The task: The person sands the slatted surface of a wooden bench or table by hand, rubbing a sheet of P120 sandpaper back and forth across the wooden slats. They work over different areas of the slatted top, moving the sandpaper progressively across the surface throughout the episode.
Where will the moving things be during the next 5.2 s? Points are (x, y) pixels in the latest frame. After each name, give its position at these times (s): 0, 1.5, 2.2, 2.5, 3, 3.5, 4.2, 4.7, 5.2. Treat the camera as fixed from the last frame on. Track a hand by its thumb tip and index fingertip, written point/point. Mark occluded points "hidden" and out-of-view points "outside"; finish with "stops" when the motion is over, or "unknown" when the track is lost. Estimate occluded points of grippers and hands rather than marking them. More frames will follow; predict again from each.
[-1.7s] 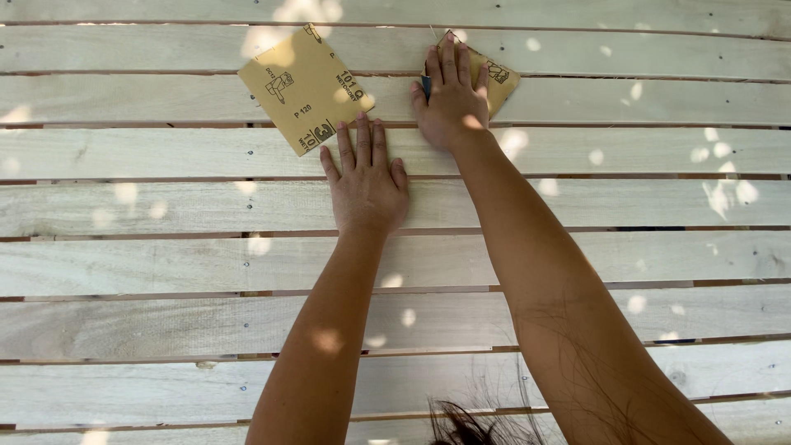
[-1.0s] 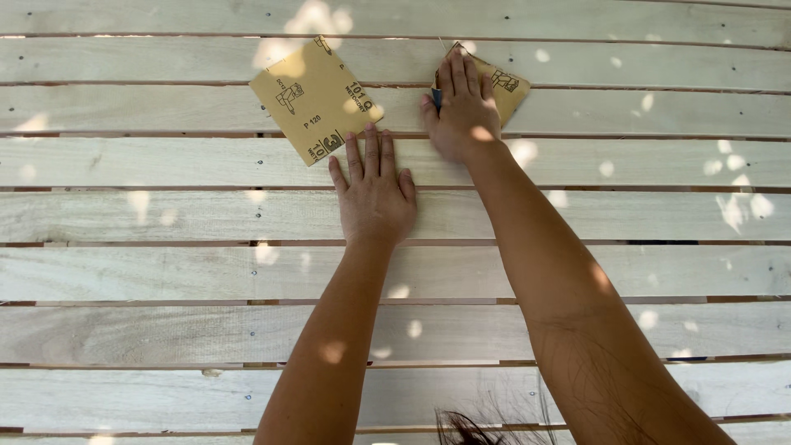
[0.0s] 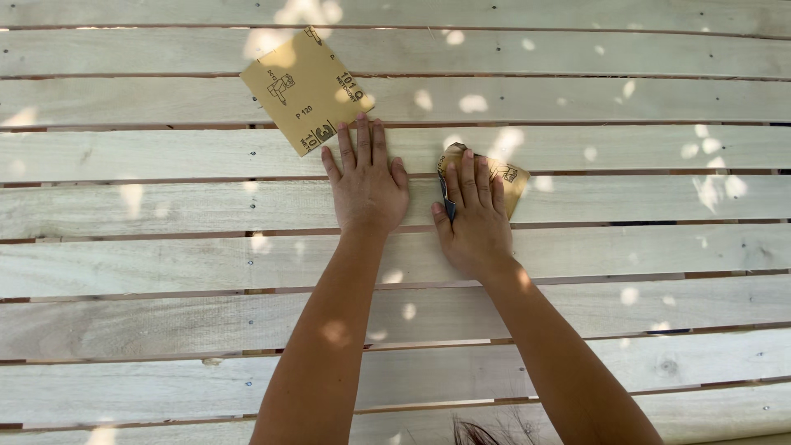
folded tan sandpaper with blue backing piece: (482, 185) (477, 111) (484, 131) (483, 106) (489, 132) (486, 130) (489, 130) (479, 121) (467, 93)
right hand: (435, 203)/(452, 161) (434, 107)/(459, 73) (428, 141)/(446, 100) (430, 123)/(444, 87) (437, 134)/(446, 102) (442, 138)/(448, 105) (438, 134)/(449, 98) (428, 130)/(439, 96) (418, 117)/(429, 79)

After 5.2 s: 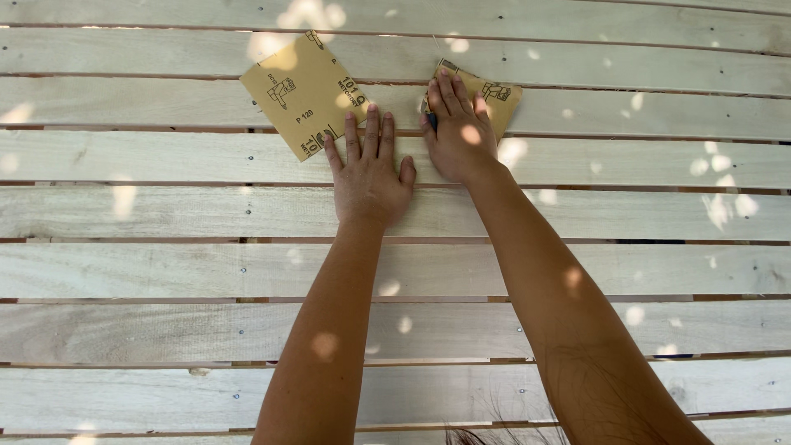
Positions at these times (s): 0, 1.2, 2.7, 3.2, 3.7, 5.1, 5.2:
folded tan sandpaper with blue backing piece: (472, 103) (485, 125) (503, 105) (504, 101) (507, 100) (466, 100) (465, 110)
right hand: (422, 125)/(434, 87) (432, 142)/(447, 102) (445, 114)/(469, 75) (448, 109)/(472, 69) (450, 104)/(478, 66) (410, 114)/(428, 75) (409, 125)/(425, 83)

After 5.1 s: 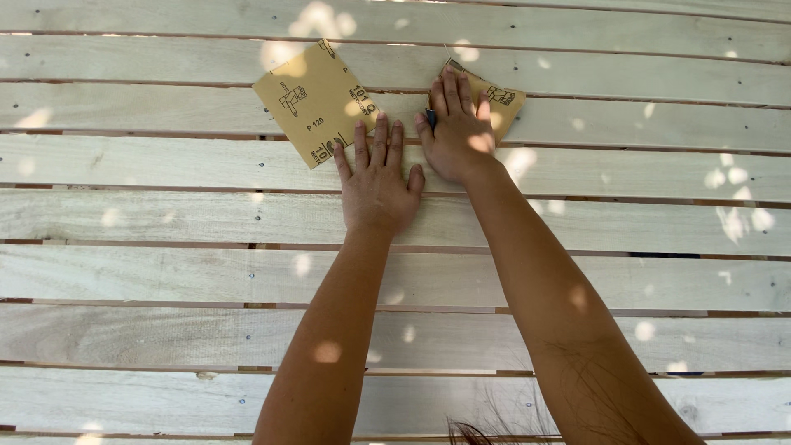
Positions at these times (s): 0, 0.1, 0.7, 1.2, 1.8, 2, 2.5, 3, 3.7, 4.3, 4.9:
folded tan sandpaper with blue backing piece: (476, 105) (474, 116) (485, 154) (486, 155) (481, 123) (478, 119) (471, 158) (469, 180) (472, 180) (470, 145) (469, 136)
left hand: (414, 167)/(397, 122) (415, 167)/(397, 123) (417, 167)/(398, 124) (417, 167)/(398, 123) (410, 166)/(397, 121) (407, 163)/(395, 119) (407, 160)/(391, 120) (406, 181)/(393, 141) stops
right hand: (419, 119)/(438, 80) (418, 130)/(435, 88) (431, 174)/(442, 133) (433, 180)/(448, 138) (426, 141)/(441, 99) (421, 135)/(440, 94) (419, 175)/(435, 132) (420, 203)/(434, 159) (422, 198)/(435, 154) (414, 160)/(435, 119) (415, 151)/(436, 110)

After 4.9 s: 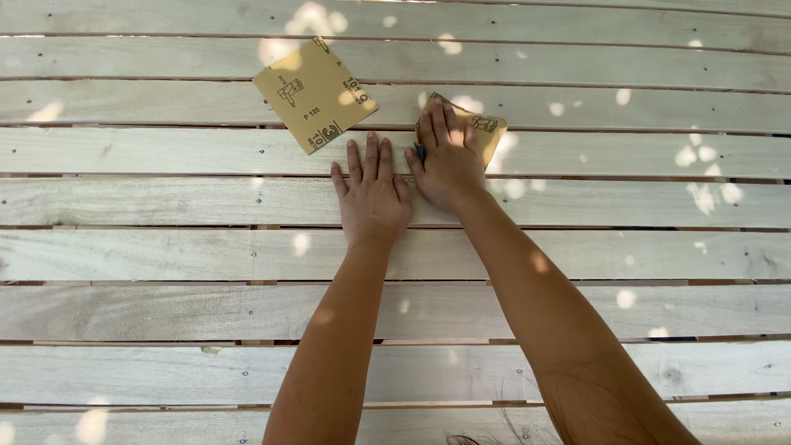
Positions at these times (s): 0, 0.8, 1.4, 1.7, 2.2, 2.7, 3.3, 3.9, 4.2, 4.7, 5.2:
folded tan sandpaper with blue backing piece: (460, 133) (456, 112) (459, 96) (459, 186) (467, 130) (480, 122) (494, 118) (500, 105) (500, 208) (488, 111) (491, 135)
right hand: (409, 149)/(428, 110) (405, 129)/(418, 91) (408, 109)/(421, 72) (412, 209)/(423, 166) (416, 147)/(430, 108) (429, 130)/(447, 95) (443, 122)/(466, 86) (448, 109)/(467, 76) (445, 224)/(461, 180) (436, 120)/(454, 83) (438, 143)/(457, 107)

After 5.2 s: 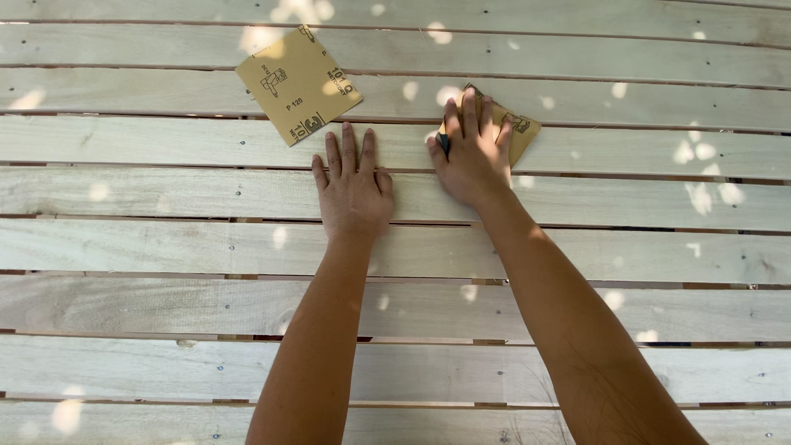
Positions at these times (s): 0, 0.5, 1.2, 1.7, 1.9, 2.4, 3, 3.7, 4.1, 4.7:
folded tan sandpaper with blue backing piece: (488, 130) (488, 206) (480, 206) (477, 109) (466, 196) (461, 95) (454, 118) (459, 114) (462, 205) (461, 164)
right hand: (433, 138)/(454, 101) (434, 225)/(452, 181) (426, 223)/(442, 178) (422, 118)/(443, 79) (411, 218)/(427, 173) (405, 105)/(426, 64) (399, 134)/(418, 94) (403, 129)/(422, 88) (407, 223)/(423, 177) (406, 180)/(423, 138)

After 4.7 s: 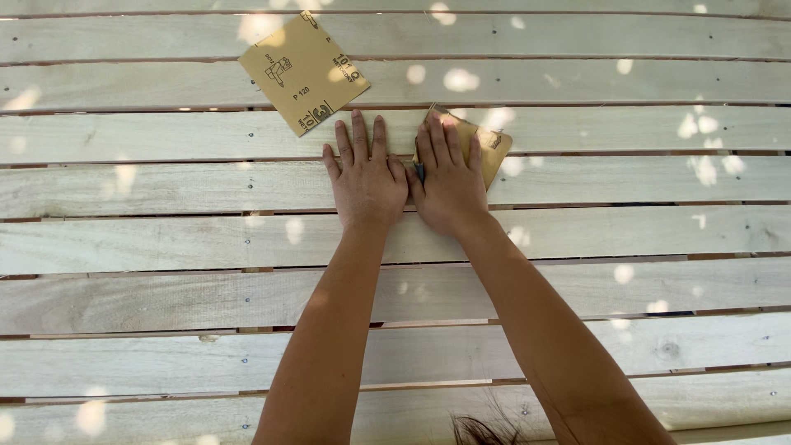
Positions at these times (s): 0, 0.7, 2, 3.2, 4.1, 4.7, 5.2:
folded tan sandpaper with blue backing piece: (462, 148) (459, 127) (461, 74) (469, 184) (472, 112) (484, 182) (489, 124)
right hand: (409, 167)/(424, 124) (404, 143)/(420, 102) (404, 87)/(420, 48) (414, 202)/(425, 158) (417, 128)/(434, 88) (432, 199)/(448, 156) (439, 139)/(459, 100)

